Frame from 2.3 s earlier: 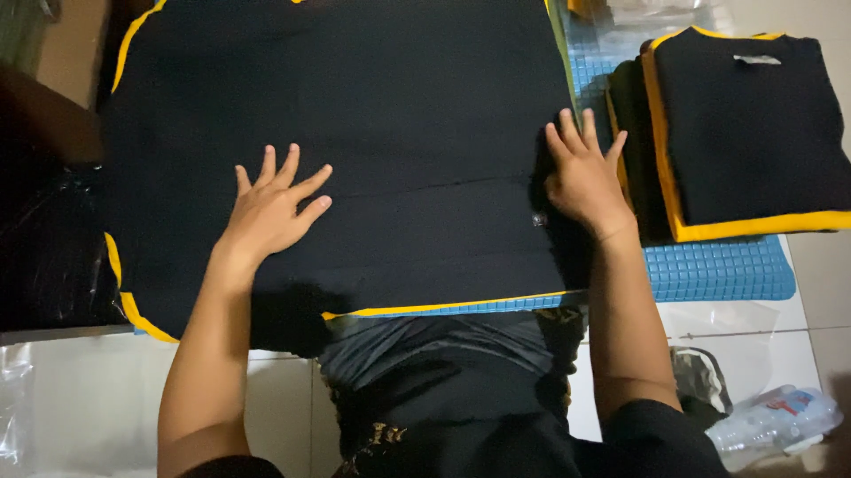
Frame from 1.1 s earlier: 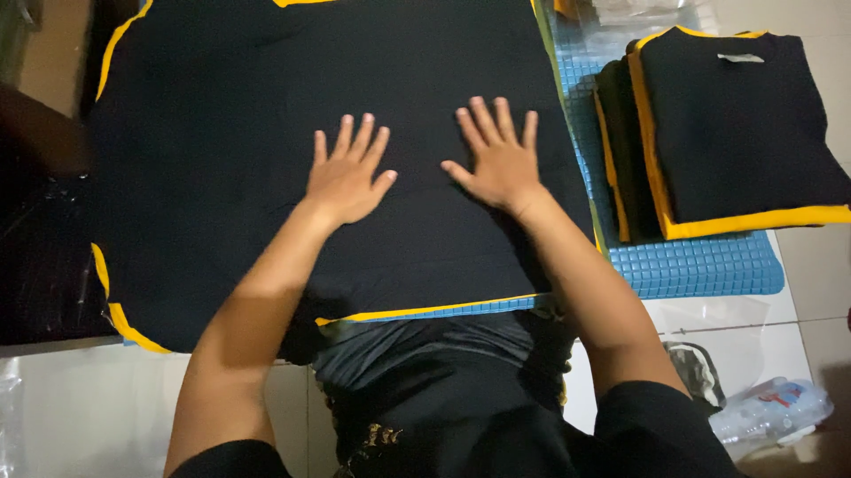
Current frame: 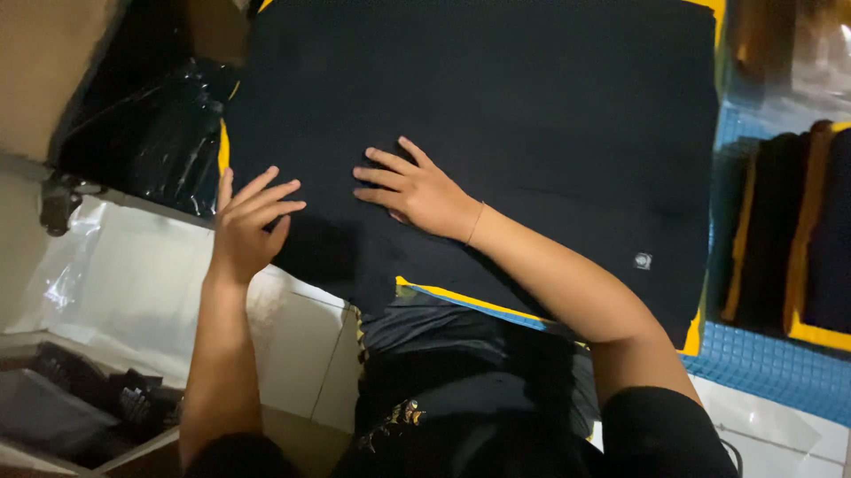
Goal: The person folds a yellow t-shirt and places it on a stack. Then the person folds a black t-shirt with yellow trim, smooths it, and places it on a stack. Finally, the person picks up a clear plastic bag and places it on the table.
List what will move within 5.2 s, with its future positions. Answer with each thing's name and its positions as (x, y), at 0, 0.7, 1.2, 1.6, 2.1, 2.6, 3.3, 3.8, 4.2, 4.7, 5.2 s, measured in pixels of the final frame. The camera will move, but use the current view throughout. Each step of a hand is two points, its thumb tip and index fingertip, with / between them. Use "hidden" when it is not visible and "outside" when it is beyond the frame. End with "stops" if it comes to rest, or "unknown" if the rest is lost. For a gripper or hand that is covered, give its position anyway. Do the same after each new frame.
black t-shirt: (459, 146) (451, 129) (466, 139) (466, 139) (466, 139) (474, 142) (488, 125) (489, 125) (486, 140) (491, 167) (457, 175)
left hand: (287, 218)/(302, 207) (294, 111)/(278, 93) (344, 117)/(341, 90) (397, 154)/(389, 112) (550, 199)/(570, 159) (634, 211)/(644, 200) (649, 169)/(659, 136) (678, 166)/(678, 158) (605, 187)/(629, 136) (511, 146)/(530, 160) (485, 160)/(468, 159)
right hand: (389, 208)/(367, 195) (384, 141)/(392, 80) (404, 131)/(399, 92) (445, 168)/(465, 125) (652, 214)/(684, 181) (715, 238)/(724, 213) (713, 235)/(713, 220) (663, 200)/(689, 196) (671, 203)/(693, 189) (600, 168)/(614, 121) (578, 136)/(586, 98)

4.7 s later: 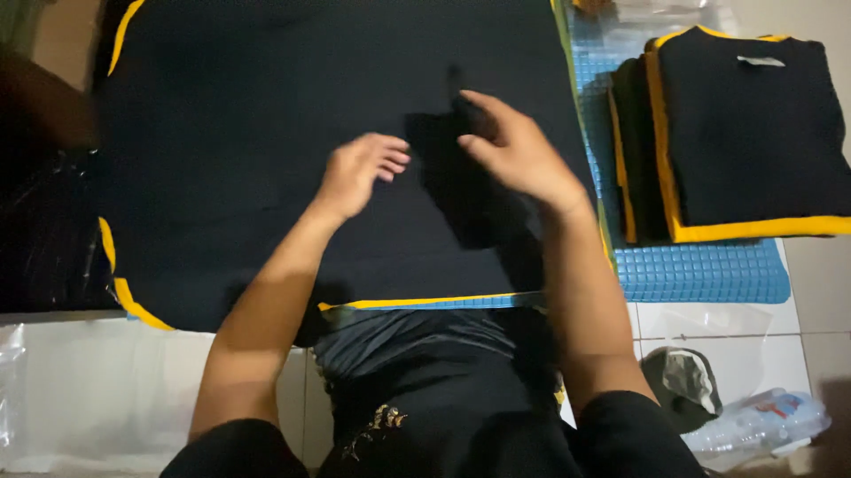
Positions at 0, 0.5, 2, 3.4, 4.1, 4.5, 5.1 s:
black t-shirt: (399, 166) (375, 182) (376, 180) (383, 185) (410, 175) (459, 155) (390, 177)
left hand: (382, 146)/(407, 153) (372, 164)/(358, 167) (393, 162)/(380, 123) (359, 222)/(339, 184) (427, 218)/(414, 174) (457, 187)/(469, 173) (349, 140)/(349, 139)
right hand: (462, 143)/(460, 97) (439, 119)/(433, 82) (441, 103)/(440, 98) (422, 186)/(441, 169) (495, 146)/(526, 137) (555, 131)/(543, 115) (358, 133)/(352, 112)

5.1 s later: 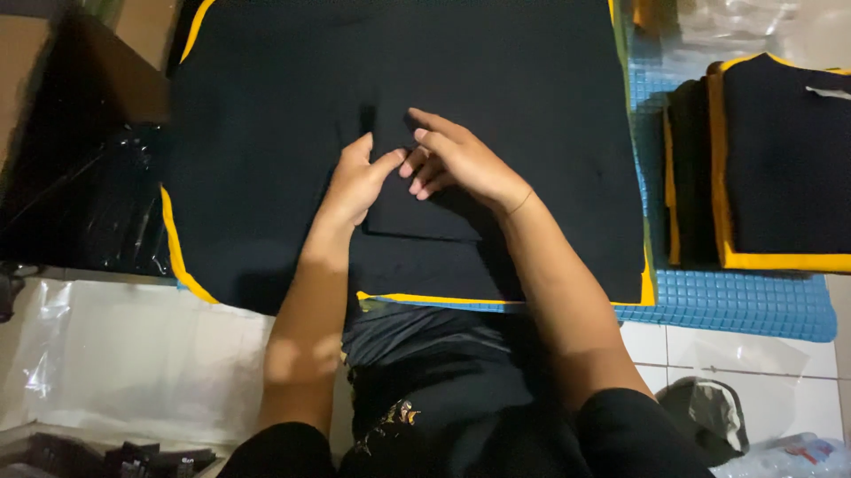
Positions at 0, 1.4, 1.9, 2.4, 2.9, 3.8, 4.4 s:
black t-shirt: (428, 179) (417, 107) (432, 144) stops
left hand: (403, 139)/(402, 138) (335, 92)/(386, 78) (382, 145)/(368, 141) (376, 154)/(368, 159) (377, 159)/(375, 190) (395, 191)/(376, 214) (433, 182)/(412, 143)
right hand: (418, 133)/(411, 112) (436, 172)/(425, 163) (490, 163)/(514, 156) (505, 144)/(505, 144) (501, 142)/(505, 148) (498, 159)/(515, 138) (451, 177)/(459, 134)

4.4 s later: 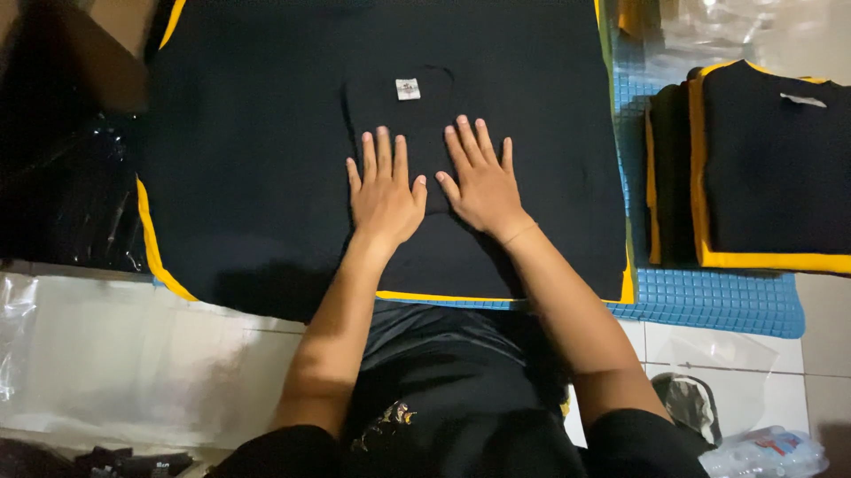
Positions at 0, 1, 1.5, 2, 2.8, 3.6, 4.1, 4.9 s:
black t-shirt: (419, 143) (419, 144) (455, 166) (795, 173) (787, 167) hidden hidden hidden
bunch of clear plastic bags: (133, 358) (133, 358) (133, 358) (133, 358) (133, 358) (133, 358) (133, 358) (200, 169)
left hand: (421, 179)/(400, 140) (372, 136)/(346, 129) (426, 154)/(404, 124) (721, 151)/(704, 88) (571, 246)/(586, 197) (391, 218)/(384, 181) (288, 207)/(265, 207) (238, 190)/(218, 187)
right hand: (439, 174)/(447, 131) (464, 140)/(488, 125) (520, 154)/(535, 124) outside (749, 151)/(835, 108) (393, 226)/(394, 211) (321, 226)/(330, 212) (300, 178)/(302, 164)

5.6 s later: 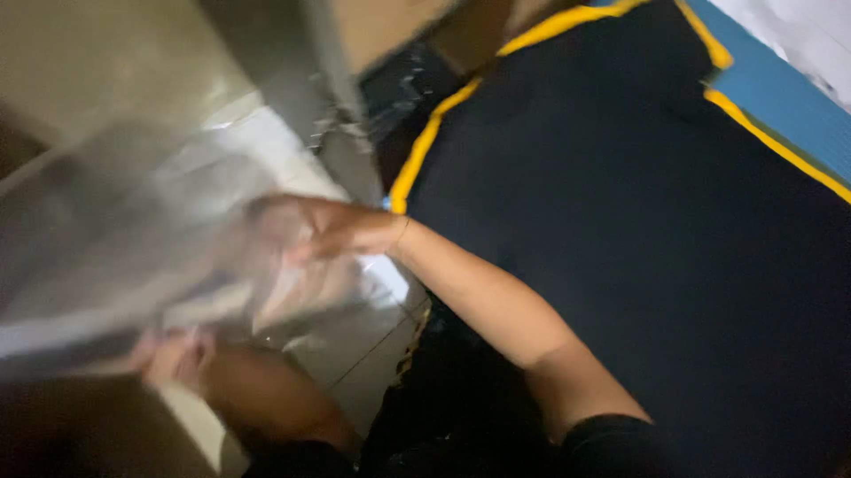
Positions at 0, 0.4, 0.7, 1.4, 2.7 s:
bunch of clear plastic bags: (153, 246) (314, 189) (585, 121) (514, 133) (521, 102)
left hand: (144, 313)/(146, 322) (271, 218)/(270, 223) (443, 81)/(438, 55) (428, 113)/(389, 79) (457, 237)/(453, 154)
right hand: (290, 257)/(255, 211) (464, 228)/(471, 193) (556, 102)/(615, 54) (515, 136)/(539, 133) (541, 84)/(566, 65)

